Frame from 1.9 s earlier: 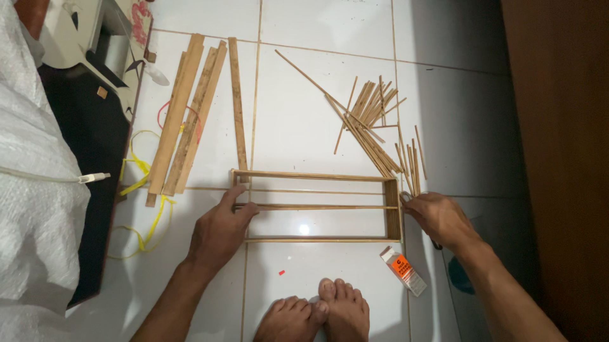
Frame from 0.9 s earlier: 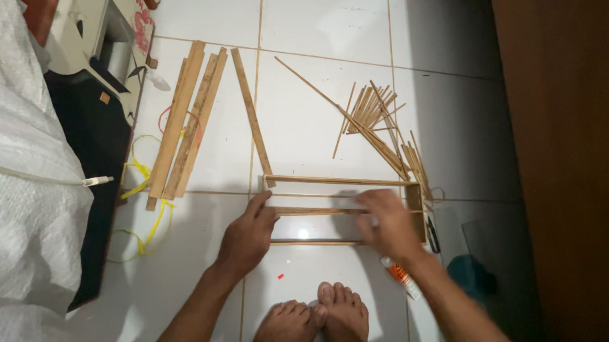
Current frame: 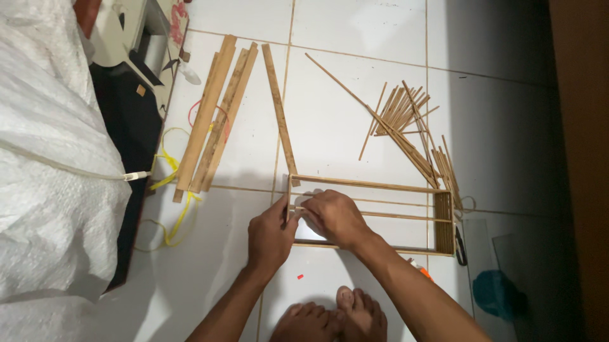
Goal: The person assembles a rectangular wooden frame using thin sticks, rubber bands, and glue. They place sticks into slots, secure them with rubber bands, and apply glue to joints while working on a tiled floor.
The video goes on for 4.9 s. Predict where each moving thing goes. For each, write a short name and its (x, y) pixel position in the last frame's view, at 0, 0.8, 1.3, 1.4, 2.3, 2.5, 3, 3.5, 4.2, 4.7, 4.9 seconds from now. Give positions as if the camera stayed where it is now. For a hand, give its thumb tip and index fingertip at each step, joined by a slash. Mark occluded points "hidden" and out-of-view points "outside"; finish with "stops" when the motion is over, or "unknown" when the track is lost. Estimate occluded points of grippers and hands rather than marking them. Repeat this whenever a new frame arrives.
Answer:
rectangular wooden stick frame: (369, 215) (369, 219) (370, 218) (370, 217) (372, 220) (373, 220) (376, 219) (374, 217) (377, 229) stops
left hand: (299, 216)/(291, 196) (298, 214)/(300, 212) (298, 215)/(295, 214) (299, 216)/(295, 215) (300, 218)/(298, 211) (300, 217)/(299, 207) (295, 215)/(291, 195) (293, 214)/(288, 208) stops
right hand: (303, 215)/(304, 207) (463, 233)/(464, 219) (457, 229)/(454, 221) (458, 230)/(457, 221) (455, 231)/(457, 232) (456, 230)/(462, 227) (313, 222)/(310, 208) (310, 218)/(309, 212) (318, 196)/(317, 190) stops

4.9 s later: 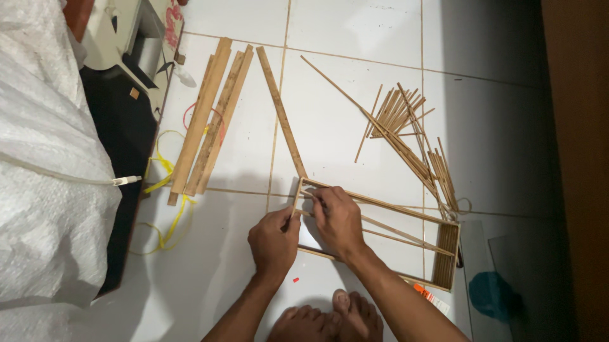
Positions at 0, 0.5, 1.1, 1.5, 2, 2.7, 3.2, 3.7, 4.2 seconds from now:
rectangular wooden stick frame: (376, 233) (376, 237) (378, 238) (379, 237) (379, 238) (380, 237) (380, 238) (356, 230) (317, 225)
left hand: (297, 214)/(290, 208) (297, 213)/(293, 206) (304, 202)/(301, 191) (304, 198)/(303, 189) (306, 202)/(303, 188) (300, 214)/(298, 200) (303, 218)/(303, 194) (278, 211)/(277, 213) (240, 212)/(241, 206)
right hand: (317, 201)/(316, 194) (319, 202)/(313, 190) (310, 198)/(310, 190) (309, 198)/(310, 190) (313, 210)/(309, 196) (311, 217)/(312, 207) (311, 217)/(312, 210) (409, 255)/(427, 234) (401, 242)/(406, 243)

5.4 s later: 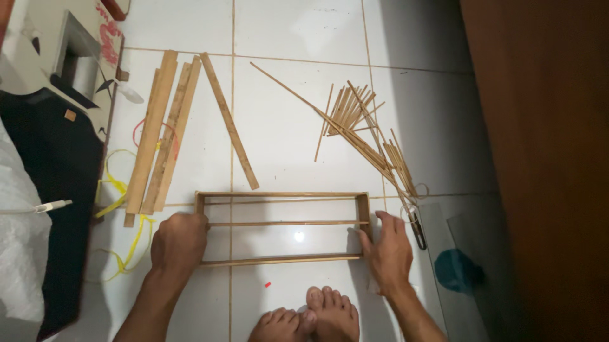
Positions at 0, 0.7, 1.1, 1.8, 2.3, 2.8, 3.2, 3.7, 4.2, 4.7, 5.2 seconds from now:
rectangular wooden stick frame: (284, 226) (285, 226) (284, 226) (295, 223) (298, 221) (296, 228) (301, 227) (302, 227) (313, 214) stops
left hand: (204, 225)/(201, 231) (199, 229)/(201, 233) (201, 232)/(201, 234) (215, 229)/(191, 180) (209, 230)/(205, 185) (231, 243)/(195, 188) (203, 231)/(190, 204) (206, 222)/(203, 209) (263, 273)/(228, 202) (265, 269)/(231, 218) (264, 270)/(235, 223)
right hand: (361, 232)/(377, 215) (360, 226)/(365, 223) (359, 224)/(363, 221) (371, 235)/(383, 204) (373, 223)/(374, 200) (369, 226)/(386, 195) (339, 223)/(332, 198) (328, 227)/(321, 216) (280, 231)/(273, 207) (240, 232)/(243, 228) (239, 231)/(245, 229)

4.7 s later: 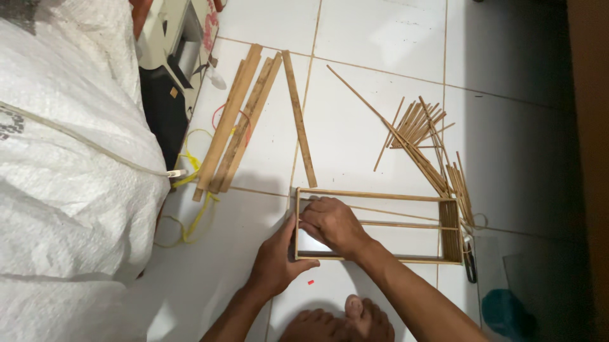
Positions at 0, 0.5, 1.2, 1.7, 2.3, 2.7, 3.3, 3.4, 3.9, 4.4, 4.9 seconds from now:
rectangular wooden stick frame: (378, 225) (377, 226) (378, 225) (380, 225) (376, 226) (377, 225) (377, 222) (378, 221) (378, 221) (380, 219) (362, 230)
left hand: (316, 267)/(292, 212) (315, 267)/(294, 217) (317, 265)/(297, 214) (316, 263)/(298, 213) (312, 253)/(297, 206) (310, 245)/(299, 201) (312, 247)/(293, 200) (312, 247)/(291, 200) (306, 238)/(294, 200) (300, 234)/(293, 198) (274, 230)/(275, 196)
right hand: (303, 227)/(306, 224) (301, 225)/(306, 225) (303, 223)/(304, 216) (305, 222)/(304, 215) (301, 239)/(302, 213) (297, 233)/(301, 167) (299, 220)/(305, 170) (299, 215)/(303, 174) (307, 223)/(310, 201) (305, 213)/(311, 209) (321, 230)/(323, 213)

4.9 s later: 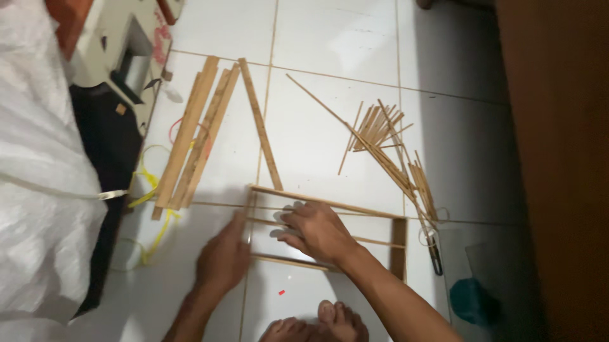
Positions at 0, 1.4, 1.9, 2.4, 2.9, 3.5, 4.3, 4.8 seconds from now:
rectangular wooden stick frame: (326, 234) (283, 225) (296, 225) (427, 243) (399, 251) (406, 248) (409, 252) (402, 248)
long thin wooden stick: (392, 174) (402, 183) (404, 199) outside (558, 157) (528, 138) outside outside
left hand: (239, 243)/(238, 208) (293, 233)/(297, 233) (317, 232)/(317, 234) (388, 246)/(391, 230) (379, 253)/(383, 235) (396, 246)/(400, 233) (412, 250)/(410, 233) (416, 253)/(418, 239)
right hand: (283, 239)/(284, 221) (416, 223)/(413, 217) (407, 240)/(400, 228) (516, 240)/(480, 228) (426, 245)/(418, 234) (428, 231)/(410, 222) outside/(576, 188) outside

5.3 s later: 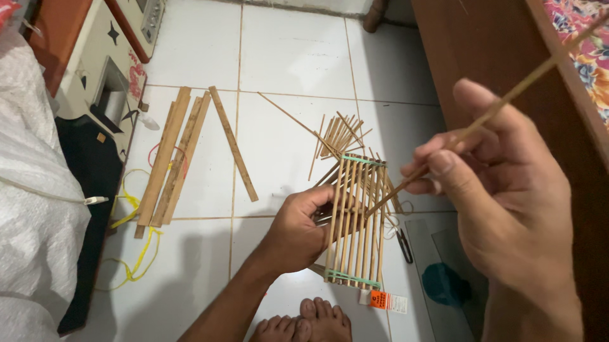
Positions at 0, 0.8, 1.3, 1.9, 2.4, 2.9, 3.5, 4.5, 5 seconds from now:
rectangular wooden stick frame: (345, 221) (343, 218) (344, 222) (342, 220) (343, 223) (346, 225) (349, 217) (350, 217) (356, 214)
long thin wooden stick: (476, 125) (537, 112) (528, 172) (510, 156) (501, 134) (497, 146) (482, 163) (393, 196) (394, 194)
left hand: (356, 222)/(359, 213) (353, 214)/(356, 210) (354, 217)/(361, 211) (352, 218)/(358, 205) (354, 223)/(361, 209) (358, 224)/(362, 207) (334, 229)/(334, 218) (325, 233)/(323, 223) (326, 231)/(324, 220)
right hand: (455, 150)/(473, 83) (329, 294)/(343, 280) outside (409, 189)/(411, 174) (394, 187)/(401, 184) (396, 207)/(399, 166) (392, 205)/(393, 188) (323, 234)/(327, 228) (330, 235)/(335, 224)

